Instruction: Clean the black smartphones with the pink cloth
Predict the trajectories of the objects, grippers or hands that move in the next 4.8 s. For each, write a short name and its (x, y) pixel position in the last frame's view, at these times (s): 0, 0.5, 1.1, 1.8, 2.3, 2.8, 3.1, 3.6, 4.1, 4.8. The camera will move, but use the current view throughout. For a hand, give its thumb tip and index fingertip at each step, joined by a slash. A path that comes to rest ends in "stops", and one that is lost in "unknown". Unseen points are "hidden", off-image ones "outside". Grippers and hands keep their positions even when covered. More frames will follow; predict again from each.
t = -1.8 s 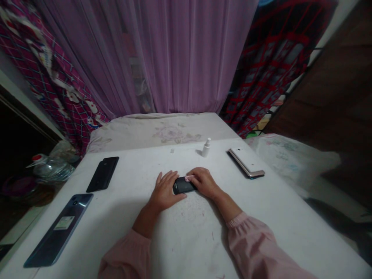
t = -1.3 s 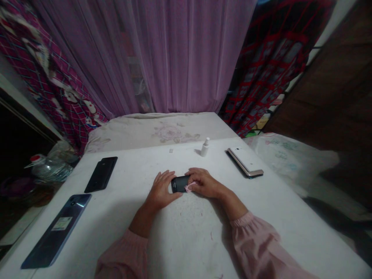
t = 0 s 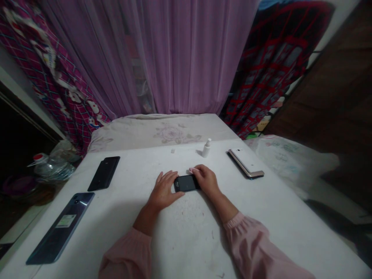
small black smartphone: (186, 183) (183, 185) (185, 193) (184, 192) (184, 193) stops
small pink cloth: (190, 171) (196, 190) (192, 196) (193, 191) (192, 187) (192, 182) (199, 199) (194, 186) (193, 186) (191, 184)
left hand: (182, 192)/(180, 176) (170, 184)/(171, 173) (185, 205)/(178, 186) (182, 204)/(176, 187) (182, 204)/(177, 187) (179, 205)/(176, 185) (178, 204)/(176, 184) (178, 204)/(176, 185) (180, 206)/(175, 186) (179, 209)/(177, 189)
right hand: (192, 168)/(192, 172) (197, 187)/(195, 190) (194, 194)/(193, 194) (195, 190)/(194, 191) (193, 187)/(192, 188) (194, 182)/(192, 183) (199, 198)/(198, 200) (195, 186)/(193, 187) (194, 184)/(193, 185) (193, 182)/(193, 185)

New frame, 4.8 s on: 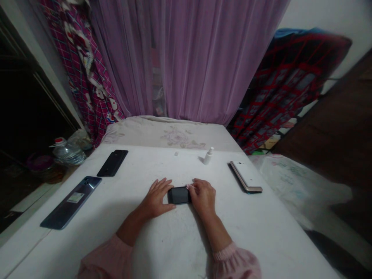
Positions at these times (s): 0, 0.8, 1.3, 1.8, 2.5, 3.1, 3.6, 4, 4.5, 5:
small pink cloth: (188, 187) (183, 187) (191, 186) (194, 188) (196, 190) (196, 193) (189, 192) (183, 188) (185, 196) (178, 195)
right hand: (190, 185)/(190, 187) (185, 185)/(184, 188) (193, 185)/(193, 187) (196, 187)/(195, 190) (199, 189)/(199, 192) (199, 192)/(198, 195) (191, 191)/(190, 193) (185, 186)/(184, 188) (186, 196)/(185, 196) (181, 194)/(180, 194)

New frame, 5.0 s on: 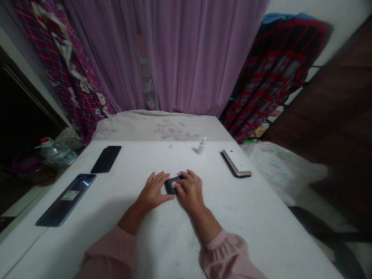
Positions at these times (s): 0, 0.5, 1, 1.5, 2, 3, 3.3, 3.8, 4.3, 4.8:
small black smartphone: (174, 184) (179, 182) (179, 181) (172, 181) (178, 181) (181, 180) (181, 179) (176, 175) (180, 177) (181, 177)
small pink cloth: (174, 184) (194, 173) (193, 172) (173, 177) (188, 173) (193, 171) (194, 174) (190, 180) (188, 186) (192, 180)
left hand: (172, 197)/(171, 180) (171, 192)/(171, 176) (167, 183)/(170, 173) (169, 183)/(172, 176) (169, 184)/(172, 178) (169, 181)/(171, 177) (168, 180)/(170, 176) (164, 177)/(166, 169) (168, 179)/(168, 173) (173, 187)/(170, 174)
right hand: (177, 184)/(176, 184) (194, 172)/(194, 173) (195, 173)/(194, 173) (175, 179)/(174, 177) (189, 174)/(188, 173) (196, 169)/(193, 173) (197, 175)/(193, 178) (192, 180)/(191, 182) (189, 188)/(187, 187) (192, 181)/(190, 178)

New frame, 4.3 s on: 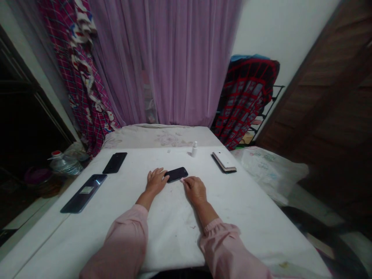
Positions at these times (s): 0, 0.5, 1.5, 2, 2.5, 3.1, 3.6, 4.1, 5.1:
left hand: (166, 176)/(166, 172) (171, 182)/(168, 173) (174, 187)/(172, 175) stops
right hand: (184, 181)/(182, 181) (186, 176)/(185, 175) (185, 176)/(181, 175) (182, 172)/(180, 173) (183, 174)/(180, 176) (184, 177)/(183, 180) (183, 172)/(181, 175) stops

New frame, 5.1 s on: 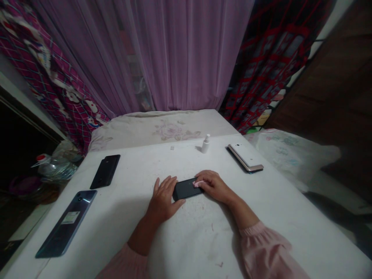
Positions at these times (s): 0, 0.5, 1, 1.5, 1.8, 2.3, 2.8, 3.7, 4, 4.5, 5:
small pink cloth: (197, 184) (195, 185) (196, 184) (197, 188) (194, 181) (198, 189) (194, 180) (198, 181) (197, 179) (203, 191) (197, 179)
right hand: (197, 182)/(195, 185) (196, 184)/(193, 184) (194, 185)/(192, 184) (195, 189)/(194, 189) (192, 181)/(191, 182) (197, 190)/(196, 191) (192, 179)/(192, 180) (197, 180)/(196, 183) (196, 178)/(195, 180) (201, 191)/(201, 194) (195, 178)/(194, 180)

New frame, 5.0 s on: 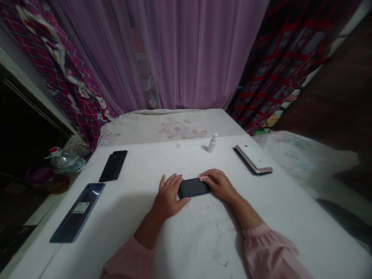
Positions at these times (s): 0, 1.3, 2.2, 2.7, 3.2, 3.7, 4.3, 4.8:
small black smartphone: (194, 187) (194, 187) (192, 187) (191, 189) (189, 188) (177, 183) (172, 179) (175, 174)
small pink cloth: (203, 178) (203, 183) (200, 181) (201, 188) (197, 181) (185, 176) (182, 178) (183, 168)
left hand: (188, 197)/(185, 179) (188, 197)/(185, 179) (188, 197)/(185, 178) (187, 199)/(185, 180) (185, 199)/(182, 179) (172, 193)/(171, 175) (167, 189)/(167, 172) (170, 182)/(168, 167)
right hand: (201, 177)/(200, 179) (202, 182)/(200, 184) (198, 180)/(197, 182) (200, 188)/(199, 189) (197, 181)/(194, 182) (184, 174)/(183, 177) (181, 176)/(179, 178) (182, 167)/(180, 169)

